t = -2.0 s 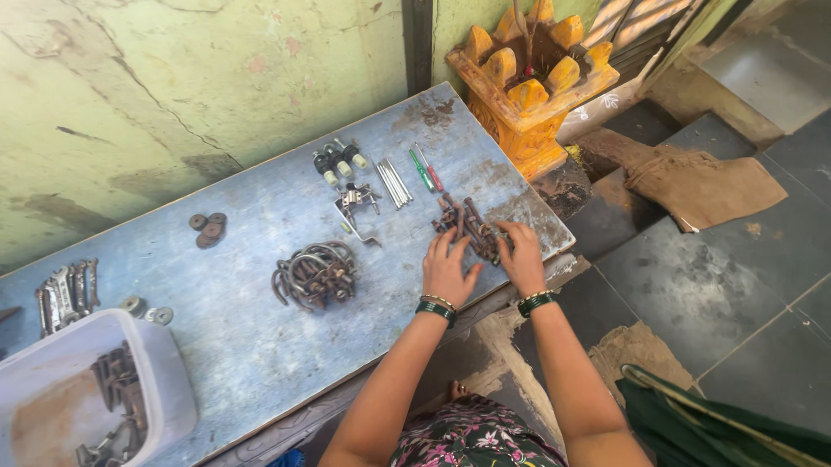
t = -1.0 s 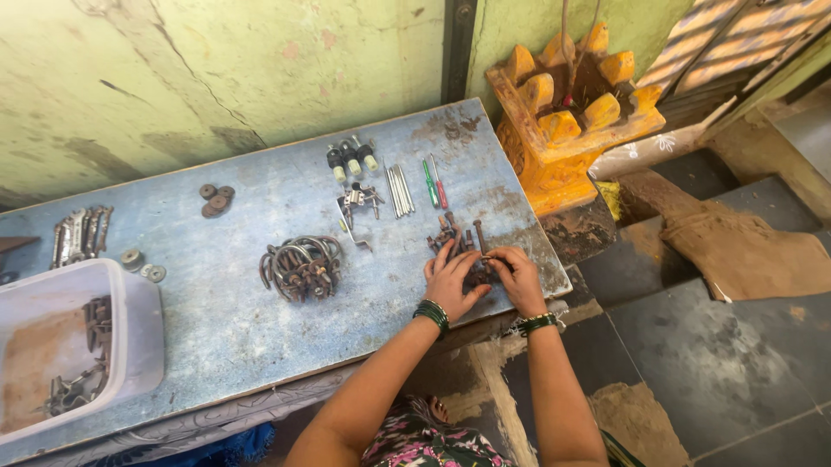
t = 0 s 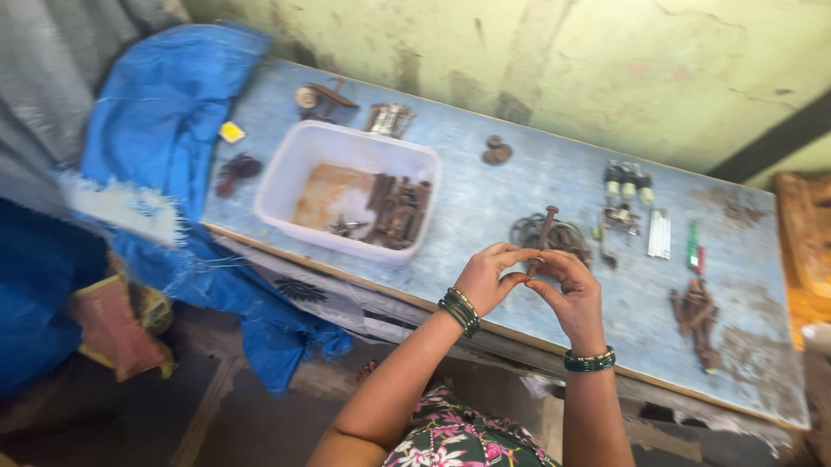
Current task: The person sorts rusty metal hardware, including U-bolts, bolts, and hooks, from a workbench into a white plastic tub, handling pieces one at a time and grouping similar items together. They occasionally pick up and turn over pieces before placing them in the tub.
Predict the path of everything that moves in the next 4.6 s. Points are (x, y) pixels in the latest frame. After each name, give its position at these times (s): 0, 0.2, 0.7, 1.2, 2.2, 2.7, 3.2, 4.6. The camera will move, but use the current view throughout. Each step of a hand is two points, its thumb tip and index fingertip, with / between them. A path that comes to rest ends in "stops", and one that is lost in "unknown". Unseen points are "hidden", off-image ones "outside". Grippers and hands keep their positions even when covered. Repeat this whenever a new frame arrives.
long rusty hex bolt: (545, 235) (483, 220) (406, 190) (415, 205) (416, 209) (416, 209) hidden hidden
left hand: (524, 277)/(538, 251) (454, 261)/(467, 234) (371, 214)/(388, 193) (407, 232)/(414, 195) (401, 238)/(411, 202) (402, 234)/(408, 198) (411, 229)/(415, 197) (700, 325)/(688, 319)
right hand: (529, 285)/(540, 255) (467, 256)/(471, 237) (394, 231)/(402, 205) (406, 243)/(407, 220) (405, 236)/(410, 237) (400, 231)/(403, 223) (418, 249)/(425, 226) (698, 328)/(716, 324)

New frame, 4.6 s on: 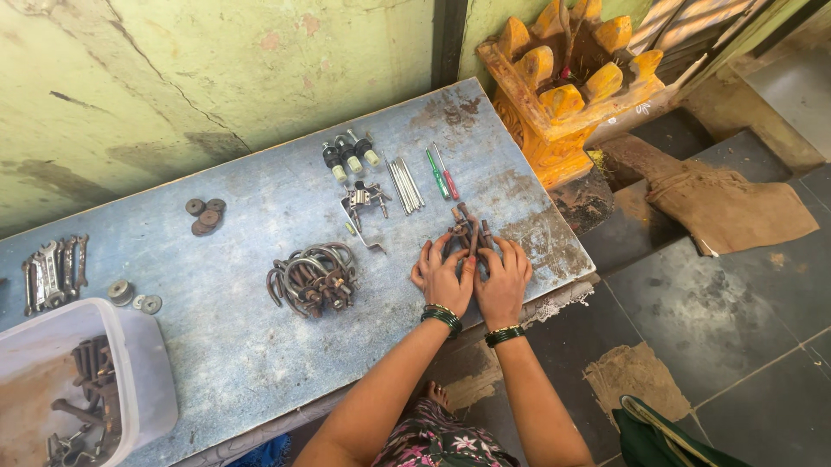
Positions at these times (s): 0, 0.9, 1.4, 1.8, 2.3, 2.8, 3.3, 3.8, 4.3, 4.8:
short rusty bolt: (475, 237) (474, 246) (369, 264) (206, 342) (113, 386) (123, 367) (122, 364) hidden hidden hidden
left hand: (473, 260)/(467, 256) (475, 267)/(471, 258) (378, 281)/(378, 270) (225, 349)/(232, 324) (49, 408)/(51, 395) (125, 359)/(119, 356) (124, 356)/(124, 350) (150, 377)/(146, 358) (153, 370)/(136, 350) (137, 374)/(125, 373)
right hand: (473, 264)/(483, 250) (477, 260)/(485, 260) (370, 307)/(371, 303) (216, 359)/(218, 345) (108, 396)/(122, 382) (127, 386)/(140, 379) (122, 378)/(136, 370) (75, 441)/(68, 415) (80, 408)/(86, 395) (91, 352)/(108, 333)

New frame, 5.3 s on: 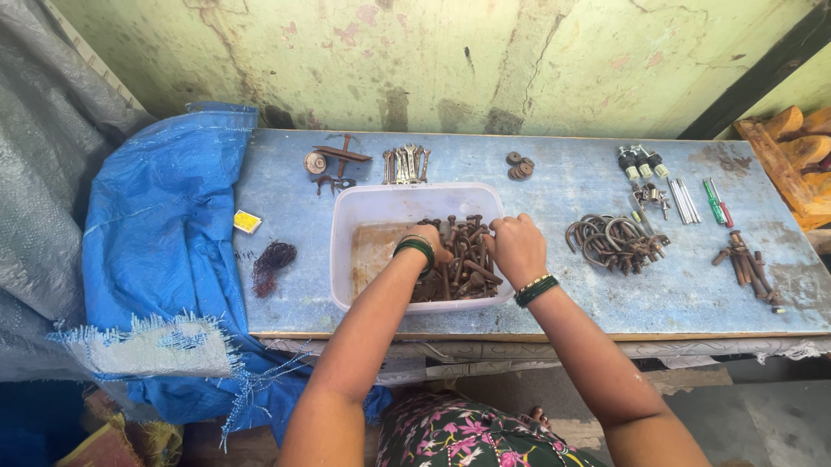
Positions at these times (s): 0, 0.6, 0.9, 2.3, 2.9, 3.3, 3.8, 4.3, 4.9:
long thick rusty bolt: hidden hidden hidden (763, 263) (763, 263) (763, 263) (764, 249) (770, 253) (787, 224)
left hand: (449, 259)/(431, 257) (489, 232)/(481, 240) (465, 241)/(458, 234) (466, 247)/(462, 231) (695, 280)/(695, 272) (749, 309)/(754, 300) (764, 289)/(771, 267) (771, 295)/(770, 272) (790, 232)/(784, 218)
right hand: (487, 238)/(495, 232) (503, 227)/(499, 219) (501, 230)/(497, 221) (502, 230)/(500, 222) (670, 267)/(680, 249) (763, 297)/(779, 283) (771, 296)/(778, 278) (778, 293)/(785, 285) outside

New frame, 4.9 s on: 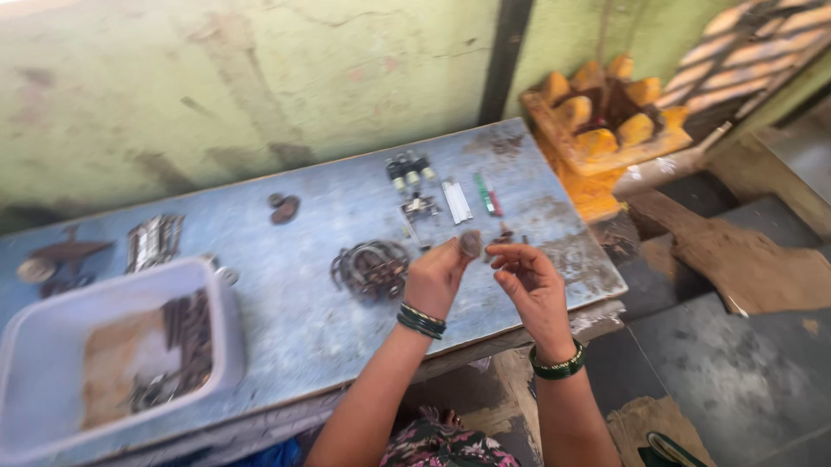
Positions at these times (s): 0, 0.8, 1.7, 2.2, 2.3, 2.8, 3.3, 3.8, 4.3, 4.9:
long thick rusty bolt: (469, 245) (181, 306) (213, 297) hidden hidden hidden hidden hidden hidden hidden
rusty hex bolt: hidden (507, 254) (507, 254) (507, 254) (507, 254) (507, 254) (507, 254) (518, 248) (452, 253) (195, 293)
left hand: (471, 253)/(464, 240) (189, 311)/(189, 305) (220, 315)/(217, 295) (203, 299)/(198, 284) (209, 296)/(203, 281) (420, 305)/(423, 290) (503, 285)/(501, 261) (504, 276)/(508, 254) (438, 259)/(440, 248) (198, 317)/(190, 306)
right hand: (496, 275)/(499, 252) (210, 344)/(213, 336) (188, 353)/(189, 343) (184, 355)/(183, 330) (205, 344)/(203, 321) (434, 294)/(440, 277) (513, 290)/(523, 272) (530, 269)/(534, 264) (464, 266)/(468, 249) (223, 339)/(223, 328)

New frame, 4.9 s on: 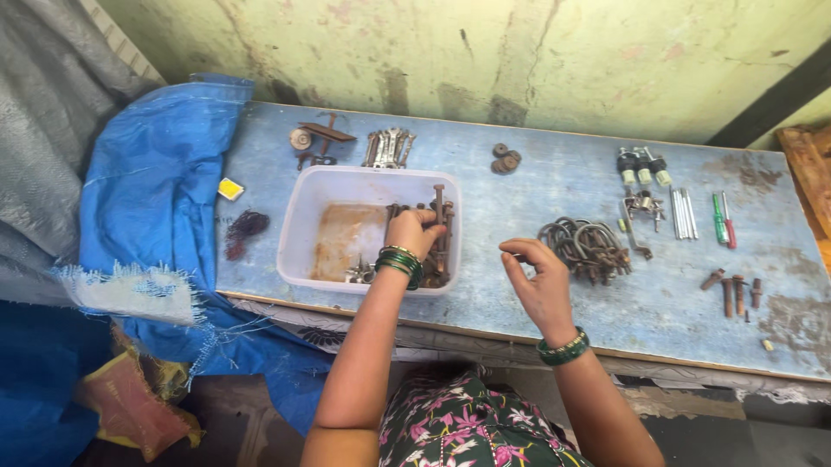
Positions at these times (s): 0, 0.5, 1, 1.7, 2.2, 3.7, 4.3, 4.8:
small rusty bolt: (739, 294) (739, 294) (739, 294) (739, 294) (739, 294) (665, 248) (434, 213) (429, 233)
left hand: (444, 229)/(436, 216) (446, 237)/(443, 230) (442, 233)/(444, 219) (442, 215)/(442, 201) (657, 287)/(667, 278) (678, 250)/(681, 236) (445, 218)/(440, 210) (434, 232)/(431, 225)
right hand: (505, 255)/(504, 245) (432, 254)/(437, 244) (446, 251)/(448, 239) (450, 255)/(463, 238) (647, 297)/(670, 284) (681, 273)/(693, 269) (501, 255)/(507, 247) (440, 251)/(441, 243)

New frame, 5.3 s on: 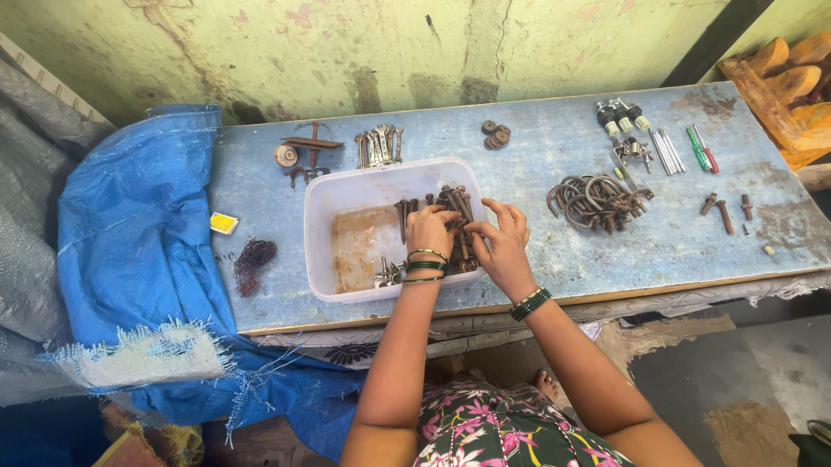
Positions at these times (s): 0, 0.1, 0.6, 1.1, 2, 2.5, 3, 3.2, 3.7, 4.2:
handful of short rusty bolts: (726, 211) (726, 211) (726, 211) (726, 211) (726, 211) (717, 214) (703, 211) (696, 211) (689, 206) (610, 208)
left hand: (454, 232)/(459, 215) (454, 234)/(459, 217) (447, 236)/(456, 213) (461, 222)/(464, 196) (728, 220)/(740, 207) (702, 214)/(704, 192) (696, 209)/(692, 197) (689, 213)/(682, 203) (694, 208)/(686, 197) (620, 215)/(605, 196)
right hand: (473, 240)/(467, 231) (473, 240)/(467, 232) (477, 239)/(470, 230) (477, 236)/(473, 227) (725, 220)/(737, 204) (742, 209)/(753, 194) (718, 214)/(723, 205) (717, 213)/(723, 205) (706, 204)/(705, 197) (630, 209)/(624, 197)

